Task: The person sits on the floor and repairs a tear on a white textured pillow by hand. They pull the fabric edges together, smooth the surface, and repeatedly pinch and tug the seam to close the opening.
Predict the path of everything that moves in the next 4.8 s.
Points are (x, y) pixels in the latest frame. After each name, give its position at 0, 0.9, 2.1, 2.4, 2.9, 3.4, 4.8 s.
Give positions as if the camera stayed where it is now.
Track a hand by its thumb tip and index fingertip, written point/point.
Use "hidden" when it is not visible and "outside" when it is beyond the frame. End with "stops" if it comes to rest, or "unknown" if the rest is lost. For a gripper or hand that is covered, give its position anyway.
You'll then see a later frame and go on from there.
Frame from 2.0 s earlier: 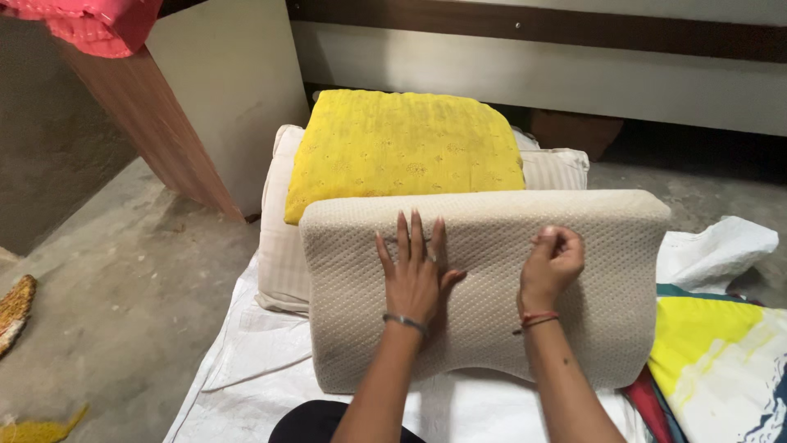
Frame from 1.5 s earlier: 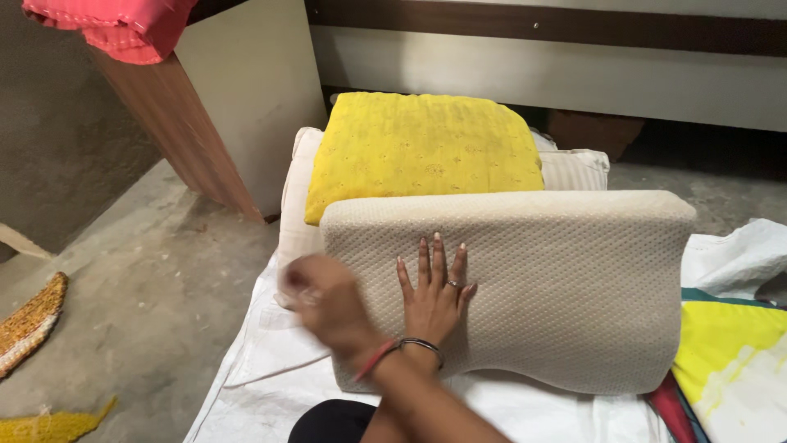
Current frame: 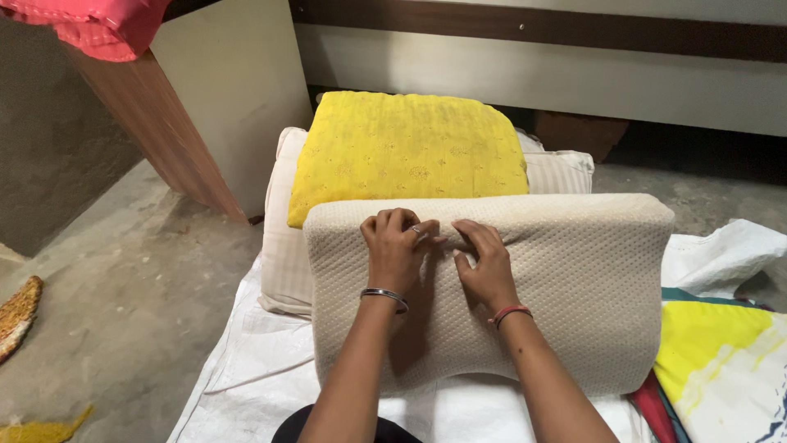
left hand: (439, 240)/(434, 228) (428, 213)/(422, 224) (428, 223)/(418, 227) (410, 213)/(403, 218) (326, 198)/(334, 221) (397, 233)/(394, 227) (294, 239)/(274, 228)

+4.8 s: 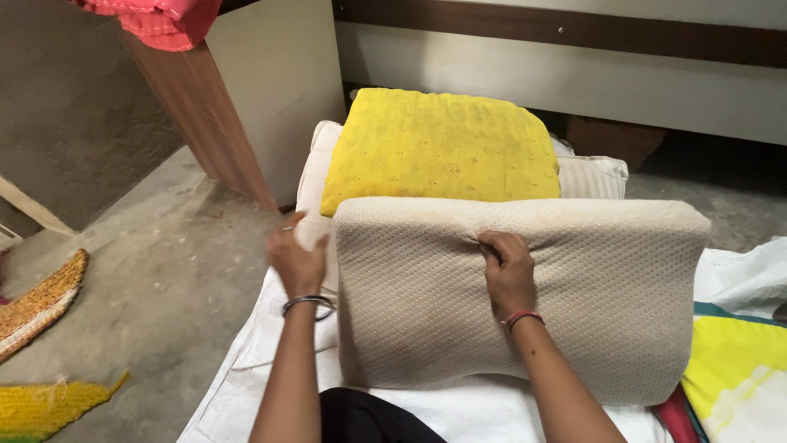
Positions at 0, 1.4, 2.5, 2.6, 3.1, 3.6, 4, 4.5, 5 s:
left hand: (322, 230)/(303, 218) (394, 217)/(389, 220) (371, 215)/(365, 221) (357, 206)/(351, 214) (383, 221)/(375, 219) (280, 223)/(285, 236) (350, 218)/(344, 216) (303, 210)/(309, 218) (341, 211)/(335, 218)
right hand: (482, 246)/(481, 238) (484, 249)/(481, 240) (430, 251)/(447, 222) stops

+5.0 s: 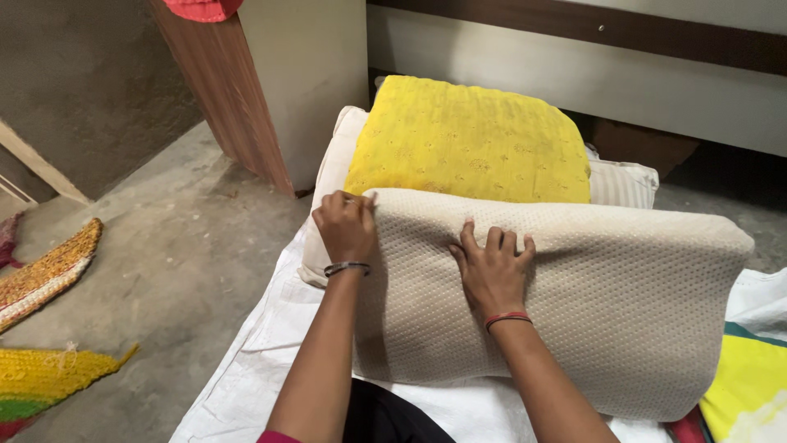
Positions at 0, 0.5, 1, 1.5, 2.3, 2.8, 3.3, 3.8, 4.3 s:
left hand: (364, 199)/(358, 205) (377, 212)/(373, 206) (363, 204)/(356, 206) (320, 191)/(322, 201) (376, 218)/(364, 222) (375, 212)/(369, 213) (349, 202)/(345, 202) (375, 214)/(370, 208) (354, 197)/(351, 200)

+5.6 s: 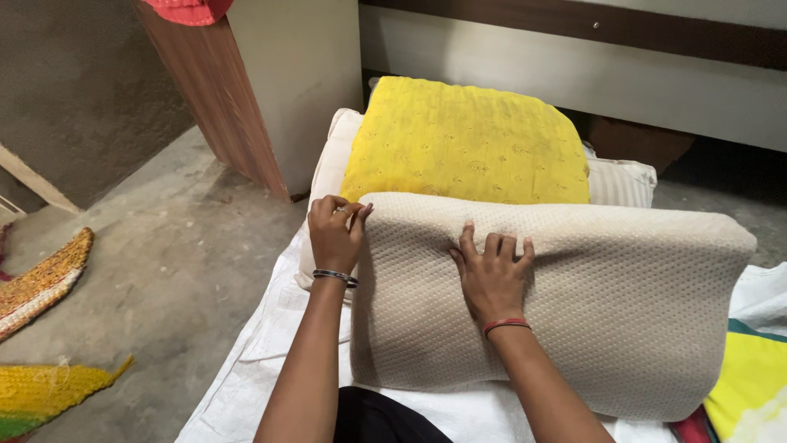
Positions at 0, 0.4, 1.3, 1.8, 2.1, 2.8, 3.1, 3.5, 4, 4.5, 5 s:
left hand: (368, 208)/(359, 208) (353, 204)/(351, 218) (327, 198)/(331, 212) (320, 205)/(313, 214) (356, 215)/(349, 224) (359, 204)/(352, 206) (337, 193)/(335, 206) (375, 206)/(366, 207) (310, 195)/(316, 210) (367, 205)/(360, 204) (342, 194)/(340, 200)

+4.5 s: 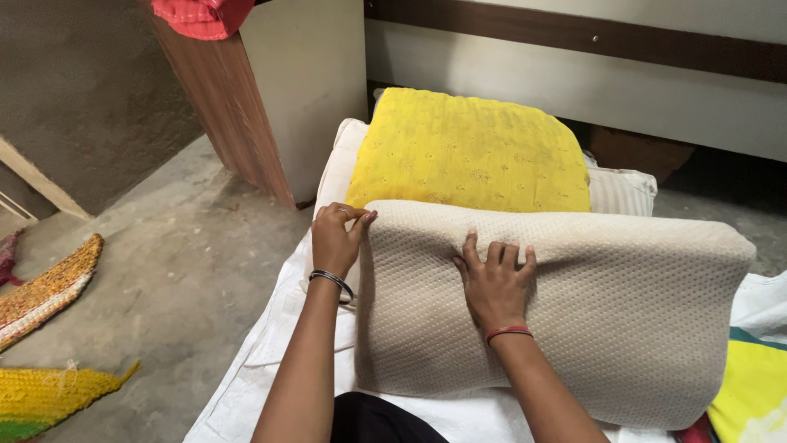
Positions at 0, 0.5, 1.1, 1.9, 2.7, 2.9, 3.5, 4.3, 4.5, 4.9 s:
left hand: (371, 214)/(364, 213) (347, 203)/(345, 208) (374, 213)/(363, 215) (376, 212)/(369, 213) (303, 203)/(293, 220) (346, 202)/(335, 194) (379, 210)/(375, 208) (361, 208)/(364, 208) (303, 194)/(307, 205) (457, 260)/(450, 239)

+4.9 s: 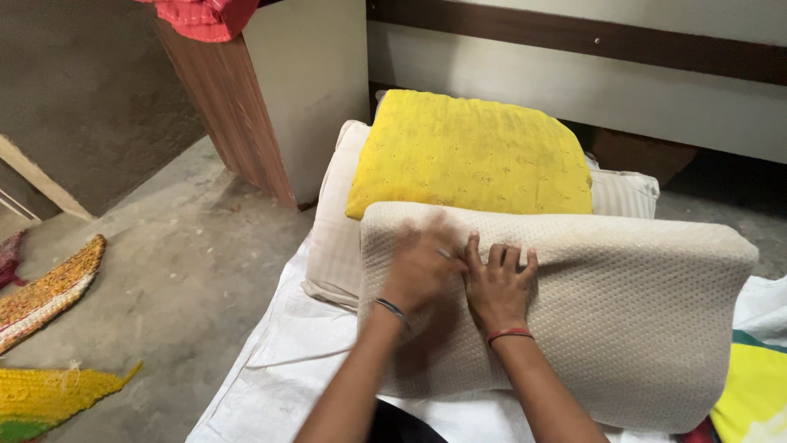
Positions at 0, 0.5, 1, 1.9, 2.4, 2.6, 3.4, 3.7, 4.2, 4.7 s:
left hand: (460, 261)/(453, 240) (348, 236)/(313, 224) (297, 290)/(279, 309) (410, 337)/(373, 305) (406, 355)/(384, 306) stops
right hand: (466, 268)/(480, 241) (459, 266)/(474, 235) (550, 335)/(565, 295) (395, 315)/(395, 302) (443, 267)/(444, 268) (422, 288)/(422, 285) (406, 300)/(410, 294) (410, 291)/(413, 291) (405, 291)/(408, 288) (406, 287)/(409, 283)

